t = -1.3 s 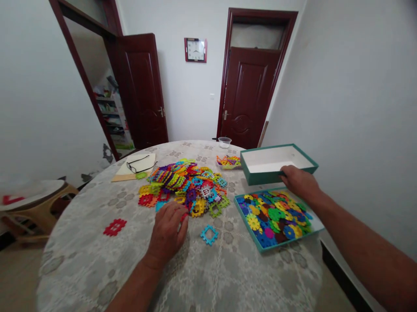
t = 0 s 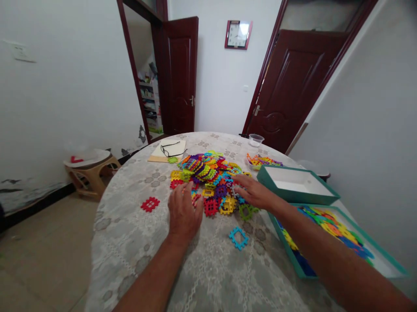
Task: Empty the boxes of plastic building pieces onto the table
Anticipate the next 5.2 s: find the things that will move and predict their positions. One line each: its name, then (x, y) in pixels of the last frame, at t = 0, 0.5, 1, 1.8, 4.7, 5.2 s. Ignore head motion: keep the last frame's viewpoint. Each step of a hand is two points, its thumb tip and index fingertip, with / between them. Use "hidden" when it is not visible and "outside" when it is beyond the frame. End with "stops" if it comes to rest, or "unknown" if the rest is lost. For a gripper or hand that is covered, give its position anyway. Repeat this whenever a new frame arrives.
shallow teal box lid: (332, 238) (332, 238) (332, 238) (332, 238) (323, 253) (358, 287)
pile of square building pieces: (210, 180) (209, 182) (206, 189) (205, 193) (216, 215) (216, 215)
pile of round snowflake pieces: (329, 234) (329, 234) (329, 234) (329, 234) (323, 253) (370, 294)
left hand: (199, 197)/(193, 184) (165, 188)/(151, 184) (180, 190)/(171, 183) (194, 203)/(186, 200) (266, 253)/(280, 238) (286, 260)/(289, 243)
right hand: (236, 187)/(230, 178) (204, 173)/(205, 166) (190, 205)/(190, 189) (216, 194)/(221, 183) (410, 298)/outside unknown

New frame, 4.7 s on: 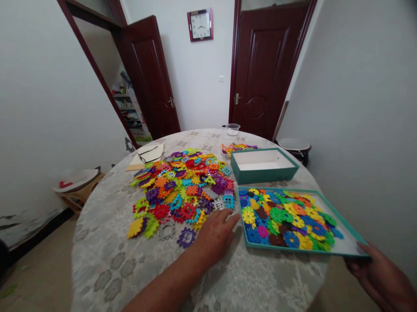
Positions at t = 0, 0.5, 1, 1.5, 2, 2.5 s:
shallow teal box lid: (293, 220) (297, 241) (245, 205) (198, 175) (191, 165) (188, 162)
pile of round snowflake pieces: (288, 220) (292, 243) (234, 209) (182, 174) hidden hidden
left hand: (228, 231)/(238, 216) (237, 233)/(240, 218) (163, 230)/(168, 211) (142, 205)/(148, 191) (146, 179)/(148, 175) (145, 160)/(152, 168)

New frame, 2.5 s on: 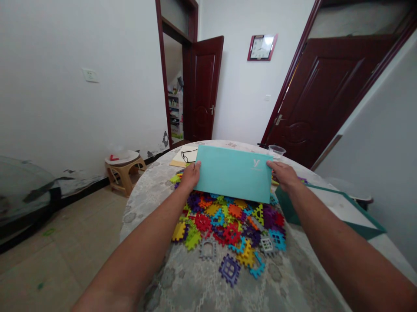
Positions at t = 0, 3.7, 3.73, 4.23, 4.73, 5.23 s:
shallow teal box lid: (233, 174) (345, 263) (345, 264) (342, 261) (354, 271) (353, 273)
left hand: (199, 162)/(201, 170) (233, 245)/(236, 240) (233, 245)/(237, 241) (231, 245)/(234, 240) (230, 243)/(233, 238) (214, 217)/(213, 205)
right hand: (267, 163)/(268, 164) outside outside outside outside (407, 294)/(410, 277)

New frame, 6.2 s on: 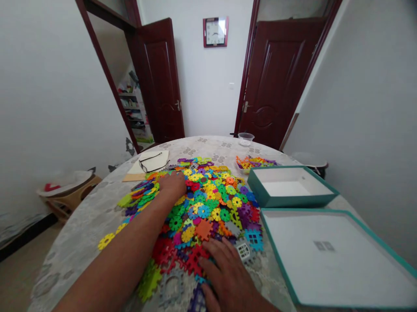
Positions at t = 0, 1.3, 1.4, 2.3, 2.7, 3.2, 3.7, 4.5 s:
clear plastic tray: (257, 164) (258, 157) (257, 154) (204, 244) (186, 226) (186, 201) (208, 162) (271, 187)
bunch of small colorful pieces: (255, 162) (254, 155) (253, 152) (187, 226) (184, 217) (193, 196) (202, 213) (202, 213)
left hand: (182, 184)/(182, 178) (240, 162)/(234, 163) (236, 160)/(230, 162) (109, 269)/(104, 286) (108, 232)/(108, 236) (137, 207)/(138, 193) (181, 229)/(178, 209) (178, 176)/(188, 178)
right hand: (205, 283)/(199, 260) (190, 259)/(191, 249) (192, 265)/(193, 261) (278, 241)/(301, 208) (249, 217)/(252, 195) unknown

